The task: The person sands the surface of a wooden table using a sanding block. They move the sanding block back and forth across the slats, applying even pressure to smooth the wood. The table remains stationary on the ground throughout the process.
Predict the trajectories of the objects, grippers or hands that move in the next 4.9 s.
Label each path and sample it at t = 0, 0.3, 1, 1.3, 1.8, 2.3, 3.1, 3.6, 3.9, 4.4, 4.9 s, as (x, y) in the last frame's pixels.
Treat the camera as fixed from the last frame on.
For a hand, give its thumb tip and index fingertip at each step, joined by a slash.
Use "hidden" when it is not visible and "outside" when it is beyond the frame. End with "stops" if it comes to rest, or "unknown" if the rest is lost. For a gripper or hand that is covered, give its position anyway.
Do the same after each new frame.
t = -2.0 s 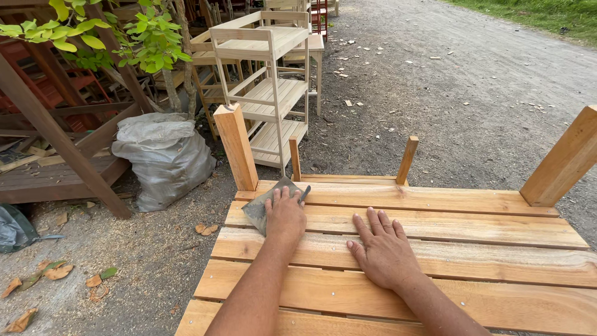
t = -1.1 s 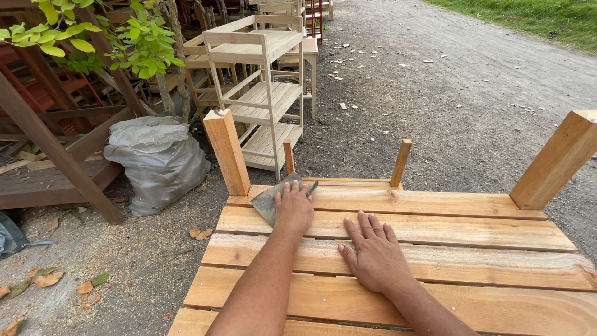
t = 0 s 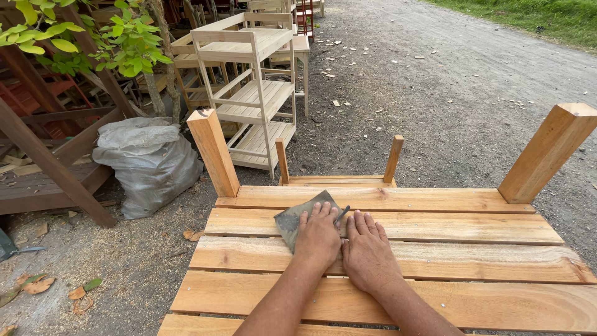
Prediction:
gray sandpaper sheet: (309, 218) (311, 199) (325, 199) (315, 238) (306, 206) (304, 238) (285, 232) (279, 266) (266, 238) (253, 238) (240, 265)
left hand: (337, 224)/(334, 207) (341, 196)/(337, 183) (354, 198)/(350, 188) (346, 245)/(340, 226) (333, 206)/(329, 188) (328, 252)/(323, 220) (321, 236)/(306, 212) (313, 277)/(302, 248) (300, 236)/(283, 214) (286, 233)/(265, 213) (274, 258)/(245, 237)
right hand: (345, 240)/(354, 217) (350, 235)/(357, 208) (363, 219)/(376, 200) (364, 217)/(373, 200) (359, 220)/(364, 209) (352, 222)/(354, 215) (349, 219)/(354, 214) (347, 220)/(353, 216) (348, 218)/(351, 216) stops

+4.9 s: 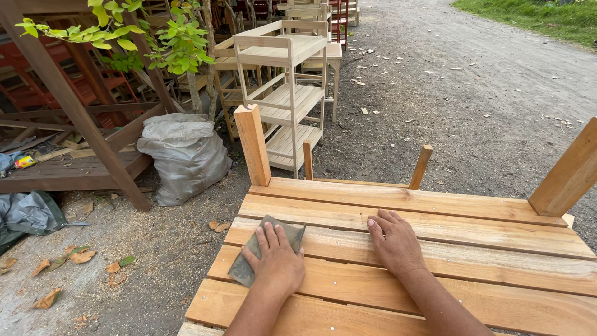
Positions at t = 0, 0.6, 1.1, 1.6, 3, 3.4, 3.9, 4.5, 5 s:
gray sandpaper sheet: (267, 251) (256, 261) (289, 247) (397, 218) (392, 217) (398, 217) (413, 235) (428, 225) (435, 205)
left hand: (299, 248)/(273, 226) (290, 265)/(270, 236) (325, 249)/(318, 224) (356, 227)/(346, 194) (357, 227)/(354, 205) (358, 227)/(355, 204) (355, 229)/(355, 205) (372, 224)/(360, 204) (412, 234)/(407, 210)
right hand: (371, 221)/(372, 218) (369, 220)/(371, 218) (359, 229)/(363, 210) (404, 247)/(394, 222) (374, 233)/(370, 216) (381, 232)/(376, 215) (393, 255)/(387, 232) (411, 244)/(406, 226) (416, 214)/(413, 198)

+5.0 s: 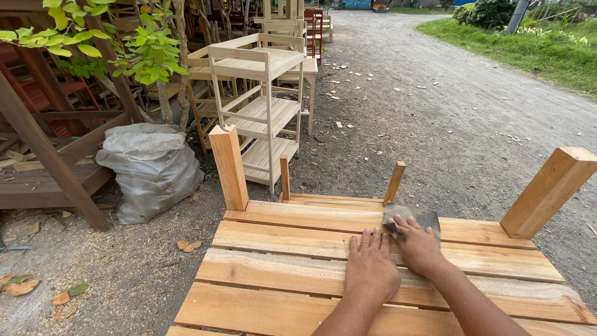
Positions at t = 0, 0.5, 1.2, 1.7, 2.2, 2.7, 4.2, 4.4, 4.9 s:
gray sandpaper sheet: (411, 225) (437, 247) (461, 258) (466, 252) (485, 287) (480, 249) (528, 266) (533, 276) (549, 272)
left hand: (392, 256)/(385, 231) (387, 258)/(375, 229) (390, 258)/(386, 230) (404, 263)/(400, 235) (417, 256)/(406, 231) (419, 251)/(408, 229) (422, 250)/(409, 229) (420, 250)/(409, 229) (448, 261)/(434, 235)
right hand: (393, 233)/(390, 217) (419, 263)/(415, 244) (438, 274)/(434, 255) (443, 266)/(439, 246) (468, 312)/(456, 284) (458, 267)/(452, 246) (505, 275)/(504, 256) (507, 288)/(506, 268) (527, 281)/(526, 262)

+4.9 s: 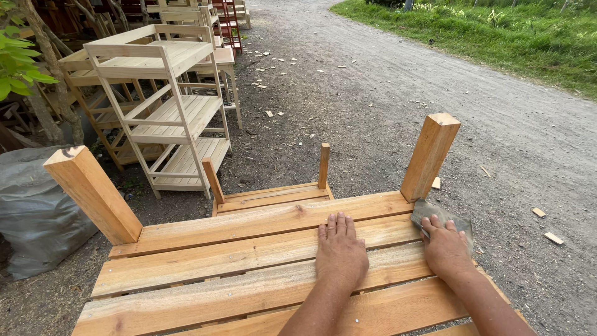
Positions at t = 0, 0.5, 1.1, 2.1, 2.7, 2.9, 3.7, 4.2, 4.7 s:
gray sandpaper sheet: (441, 224) (444, 215) (430, 213) (474, 249) (466, 248) (427, 210) (470, 251) (464, 243) (459, 238)
left hand: (358, 238)/(347, 216) (392, 245)/(379, 222) (391, 245)/(379, 222) (391, 243)/(380, 219) (406, 245)/(396, 221) (406, 244)/(397, 222) (406, 243)/(398, 220) (409, 245)/(401, 222) (418, 244)/(411, 219)
right hand: (427, 236)/(425, 219) (432, 223)/(433, 211) (422, 217)/(432, 210) (453, 264)/(454, 246) (440, 249)/(443, 234) (425, 215)/(429, 206) (442, 254)/(440, 239) (463, 256)/(462, 242) (460, 246)/(460, 235)

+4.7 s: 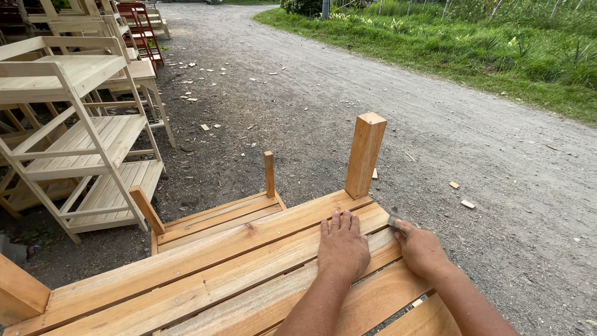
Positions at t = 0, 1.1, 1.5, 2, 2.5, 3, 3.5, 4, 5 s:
gray sandpaper sheet: (396, 223) (399, 224) (410, 228) (386, 205) (387, 199) (422, 241) (449, 262) (451, 268) (455, 287)
left hand: (363, 237)/(354, 214) (365, 238)/(355, 217) (367, 238)/(356, 216) (369, 237)/(359, 215) (370, 237)/(360, 217) (371, 239)/(363, 216) (385, 244)/(378, 222) (384, 245)/(378, 223) (390, 257)/(378, 231)
right hand: (398, 231)/(396, 221) (401, 235)/(398, 226) (385, 233)/(386, 218) (378, 206)/(383, 216) (380, 200)/(379, 210) (422, 246)/(429, 259) (443, 284)/(432, 258) (447, 290)/(428, 262) (458, 321)/(434, 279)

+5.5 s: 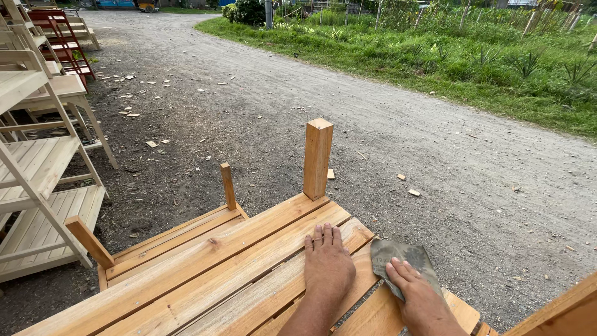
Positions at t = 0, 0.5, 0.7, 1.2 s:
gray sandpaper sheet: (403, 264) (409, 268) (412, 259) (423, 280)
right hand: (410, 291)/(386, 260) (407, 296)/(396, 265) (404, 278)/(397, 254) (421, 310)/(409, 276)

